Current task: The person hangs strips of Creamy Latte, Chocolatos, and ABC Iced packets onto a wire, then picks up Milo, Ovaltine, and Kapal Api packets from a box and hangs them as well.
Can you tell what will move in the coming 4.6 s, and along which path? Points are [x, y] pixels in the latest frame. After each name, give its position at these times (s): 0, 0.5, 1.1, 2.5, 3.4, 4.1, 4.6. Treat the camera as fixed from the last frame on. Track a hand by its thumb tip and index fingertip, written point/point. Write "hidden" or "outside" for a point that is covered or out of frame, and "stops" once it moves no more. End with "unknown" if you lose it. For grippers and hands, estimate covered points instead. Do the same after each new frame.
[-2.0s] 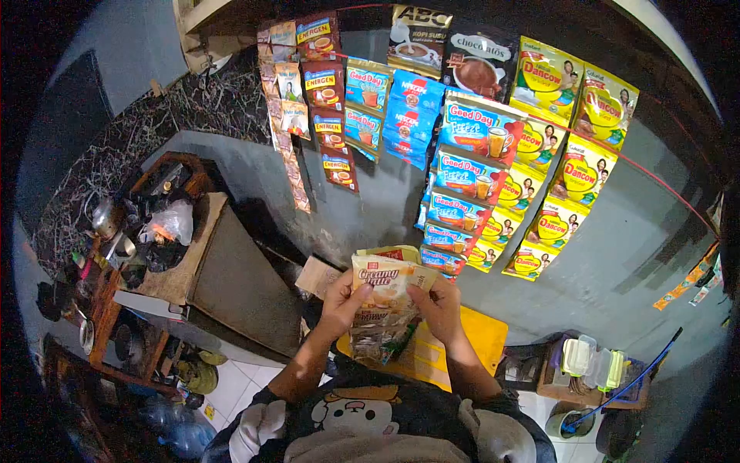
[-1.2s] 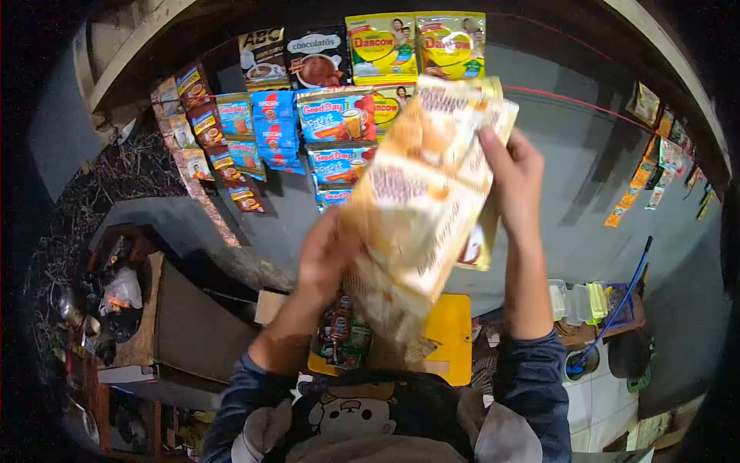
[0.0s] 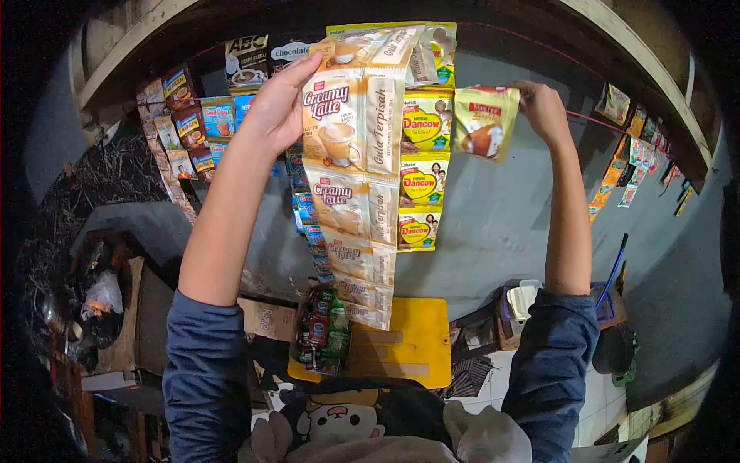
Creamy Latte sachet strip: [353, 185] [339, 155] [359, 162] [381, 147] [388, 173] [405, 169] [399, 174]
pale yellow MaxTea sachet: [483, 123] [477, 142] stops
left hand: [317, 55]/[341, 55] [288, 55]/[309, 49] [332, 80]/[355, 82] [364, 67]/[374, 69] [361, 136]/[359, 128] [380, 105]/[361, 100] [380, 96]/[377, 91]
right hand: [520, 99]/[509, 85] [430, 82]/[418, 77] [413, 69]/[425, 62] [441, 62]/[441, 52] [442, 84]/[437, 79] [438, 90]/[436, 81] [464, 94]/[468, 90]

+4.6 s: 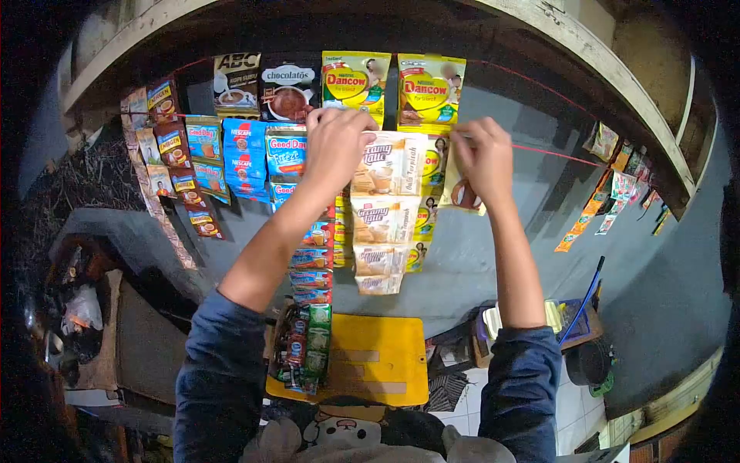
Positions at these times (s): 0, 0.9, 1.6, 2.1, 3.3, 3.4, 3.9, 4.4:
Creamy Latte sachet strip: [385, 211] [377, 206] [374, 232] stops
pale yellow MaxTea sachet: [462, 185] [442, 172] [445, 181] stops
brown Frisian Flag sachet strip: [295, 345] [295, 345] [295, 345] [295, 345] [292, 343] [292, 349] [285, 358] [283, 370]
left hand: [373, 134]/[370, 128] [386, 125]/[422, 114] [328, 328]/[326, 311] [302, 375]/[293, 367] [288, 359]/[286, 355] [291, 363]/[289, 357] [286, 363]/[285, 359] [280, 371]/[282, 364]
right hand: [458, 136]/[462, 132] [454, 149]/[464, 136] [396, 287]/[406, 274] [340, 383]/[341, 377] [310, 350]/[322, 346] [305, 346]/[315, 339] [312, 354]/[313, 350] [322, 353]/[318, 351]

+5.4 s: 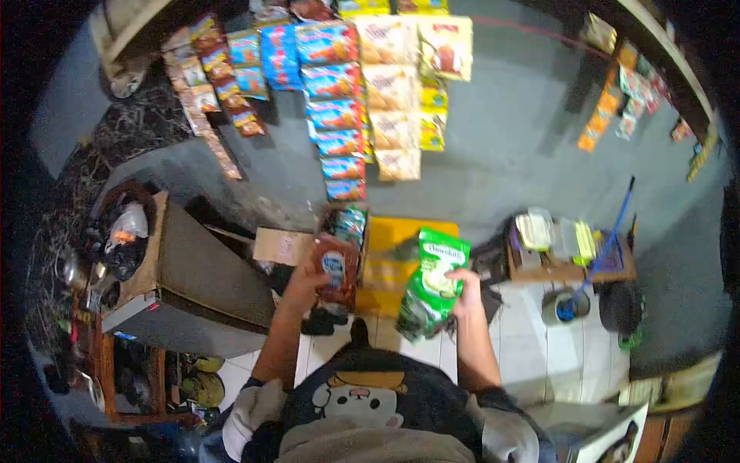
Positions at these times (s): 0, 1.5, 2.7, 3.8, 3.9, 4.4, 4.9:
green Chocolatos sachet strip: [432, 281] [410, 201] [524, 71] [538, 64] [526, 60] [518, 60] [528, 70]
brown Frisian Flag sachet strip: [335, 272] hidden hidden [499, 73] [501, 82] [481, 80] [493, 85]
left hand: [332, 273]/[333, 246] [385, 202]/[392, 196] [504, 77]/[508, 82] [520, 18]/[526, 32] [509, 14]/[521, 39] [506, 29]/[508, 35] [522, 33]/[522, 40]
right hand: [451, 275]/[433, 259] [438, 195]/[447, 179] outside outside outside outside [527, 153]/[515, 141]

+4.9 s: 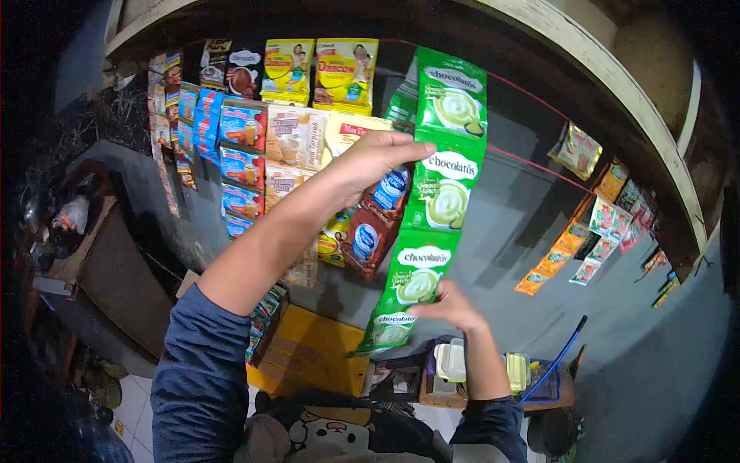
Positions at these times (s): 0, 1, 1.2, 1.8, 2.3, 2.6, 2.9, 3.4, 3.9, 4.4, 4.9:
green Chocolatos sachet strip: [437, 203] [438, 136] [451, 116] [457, 157] [440, 167] [444, 175] [444, 168] [434, 143] [403, 154] [231, 64] [231, 64]
brown Frisian Flag sachet strip: [376, 220] [366, 184] [388, 171] [382, 165] [385, 192] [384, 208] [386, 204] [408, 246] [407, 249] [227, 209] [140, 135]
left hand: [433, 149]/[437, 159] [389, 50]/[407, 59] [419, 60]/[428, 64] [436, 66]/[437, 65] [460, 107]/[454, 105] [434, 133]/[429, 134] [431, 132]/[423, 142] [463, 174]/[463, 167] [428, 202]/[434, 196] [216, 136]/[220, 130] [136, 109]/[147, 101]
right hand: [411, 309]/[406, 288] [548, 115]/[548, 116] [516, 141]/[517, 135] [511, 202]/[496, 167] [472, 124]/[479, 115] [513, 63]/[524, 73] [457, 51]/[470, 73] [464, 59]/[484, 53] [473, 92]/[476, 83] [248, 186]/[251, 159] [154, 64]/[156, 62]

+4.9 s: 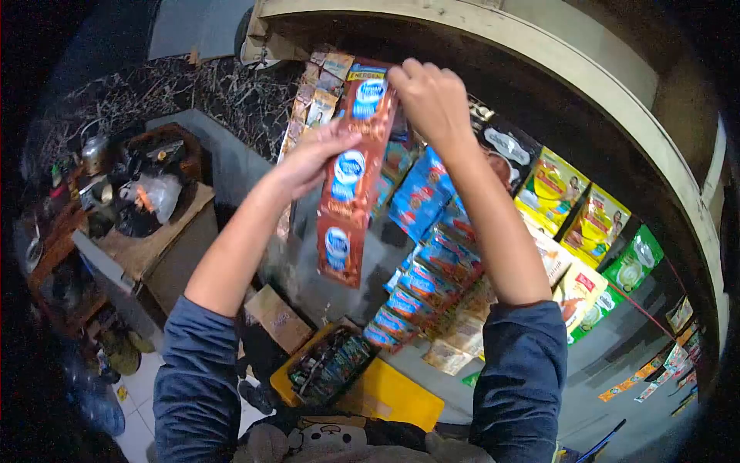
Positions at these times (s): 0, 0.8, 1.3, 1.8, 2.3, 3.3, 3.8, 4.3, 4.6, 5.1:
brown Frisian Flag sachet strip: [351, 176] [335, 74] [327, 77] [353, 85] [382, 70] [382, 92] hidden hidden hidden hidden
left hand: [360, 136]/[370, 129] [366, 31]/[383, 35] [348, 24]/[363, 21] [379, 37]/[384, 44] [398, 35]/[410, 37] [409, 74]/[405, 61] [335, 285]/[332, 274] [314, 379]/[313, 372] [314, 367]/[310, 352] [304, 371]/[302, 369]
right hand: [403, 83]/[405, 82] [432, 50]/[438, 53] [404, 52]/[409, 64] [419, 54]/[427, 69] [418, 90]/[424, 84] [414, 109]/[426, 118] [372, 328]/[377, 320] [332, 387]/[336, 386] [336, 379]/[340, 376] [335, 379]/[347, 386]

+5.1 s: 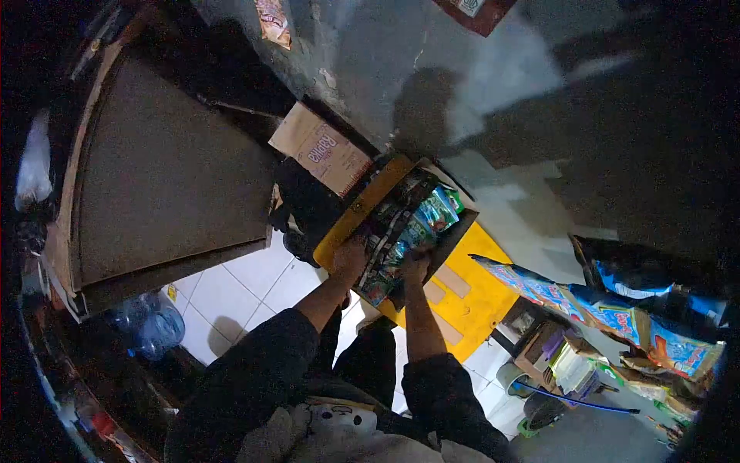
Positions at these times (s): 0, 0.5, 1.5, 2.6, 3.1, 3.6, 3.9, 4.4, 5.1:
dark brown and blue coffee sachet strip: [382, 226] [381, 232] outside hidden outside outside outside hidden hidden
teal ABC Iced sachet strip: [414, 237] [411, 246] hidden hidden hidden outside outside outside hidden
right hand: [405, 251]/[419, 259] [425, 243]/[432, 253] outside unknown

